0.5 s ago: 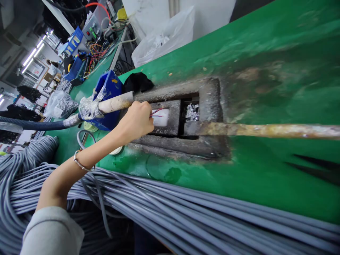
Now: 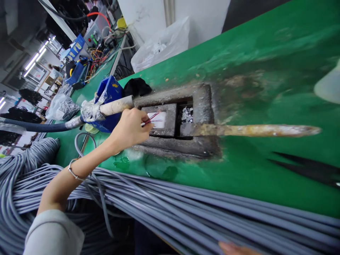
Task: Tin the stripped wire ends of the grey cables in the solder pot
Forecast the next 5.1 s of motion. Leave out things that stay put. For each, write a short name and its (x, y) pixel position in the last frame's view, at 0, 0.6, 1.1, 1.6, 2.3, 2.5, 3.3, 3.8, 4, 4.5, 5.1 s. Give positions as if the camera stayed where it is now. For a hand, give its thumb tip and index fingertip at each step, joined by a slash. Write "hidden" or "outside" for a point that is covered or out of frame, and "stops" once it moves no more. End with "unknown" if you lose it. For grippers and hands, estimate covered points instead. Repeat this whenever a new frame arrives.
grey cable with stripped coloured wires: (148, 121) (115, 196) outside outside outside outside outside outside outside outside outside
left hand: (149, 125)/(146, 130) (147, 226)/(125, 207) outside unknown

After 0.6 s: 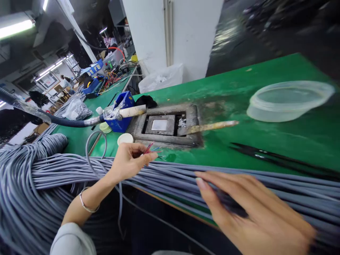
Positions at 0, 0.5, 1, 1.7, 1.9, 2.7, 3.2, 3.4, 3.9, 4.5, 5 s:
grey cable with stripped coloured wires: (146, 151) (151, 180) (155, 194) (166, 207) (173, 218) (176, 232) (178, 235) (179, 233) (179, 234) (176, 225) (177, 233)
left hand: (170, 157)/(150, 161) (171, 186)/(156, 191) (177, 205)/(159, 203) (172, 211)/(170, 212) (178, 225)/(177, 223) (177, 231)/(176, 237) (180, 237)/(175, 241) (180, 233)/(175, 239) (181, 237)/(175, 242) (181, 230)/(180, 233) (183, 236)/(177, 243)
right hand: (198, 179)/(190, 179) (167, 190)/(164, 185) (171, 203)/(169, 199) (181, 217)/(174, 214) (185, 218)/(179, 222) (195, 233)/(189, 241) (198, 242)/(191, 246) (204, 236)/(198, 251) (208, 243)/(199, 247) (183, 226)/(181, 235) (189, 233)/(182, 230)

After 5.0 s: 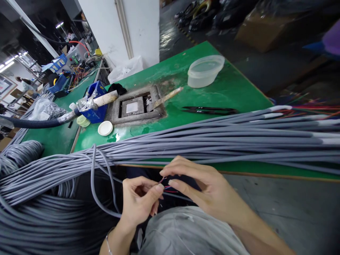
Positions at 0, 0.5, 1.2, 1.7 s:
left hand: (165, 183)/(163, 194) (161, 186)/(161, 196) (167, 184)/(166, 188) (159, 181)/(157, 188)
right hand: (168, 178)/(163, 178) (175, 174)/(174, 174) (163, 176)/(163, 184) (177, 163)/(175, 170)

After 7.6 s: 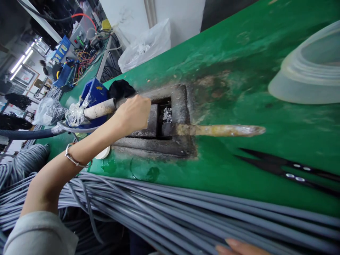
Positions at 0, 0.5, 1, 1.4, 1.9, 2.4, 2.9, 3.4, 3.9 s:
grey cable with stripped coloured wires: (142, 117) (140, 119) (112, 185) hidden outside outside outside outside outside
left hand: (136, 122)/(141, 117) (143, 123)/(136, 129) (123, 203)/(115, 194) unknown

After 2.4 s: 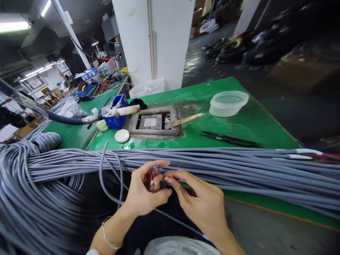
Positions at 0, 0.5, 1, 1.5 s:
grey cable with stripped coloured wires: (153, 178) (158, 178) (160, 184) (162, 181)
left hand: (176, 196)/(171, 165) (166, 180)/(164, 181) (168, 180)/(171, 186) (165, 180)/(160, 187)
right hand: (170, 173)/(167, 179) (171, 174)/(172, 184) stops

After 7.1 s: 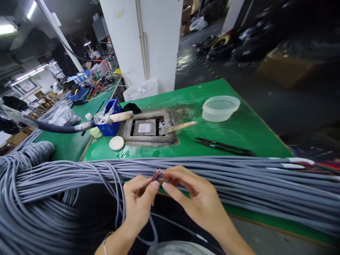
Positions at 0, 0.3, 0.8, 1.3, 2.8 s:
grey cable with stripped coloured wires: (155, 178) (157, 177) (163, 183) (161, 182) (154, 180)
left hand: (160, 180)/(166, 192) (165, 179)/(168, 189) (169, 187)/(171, 190) (165, 186)/(166, 184) (162, 180)/(156, 189)
right hand: (162, 178)/(160, 176) (164, 172)/(163, 177) (170, 175)/(167, 180) (169, 179)/(167, 183) (172, 180)/(172, 184)

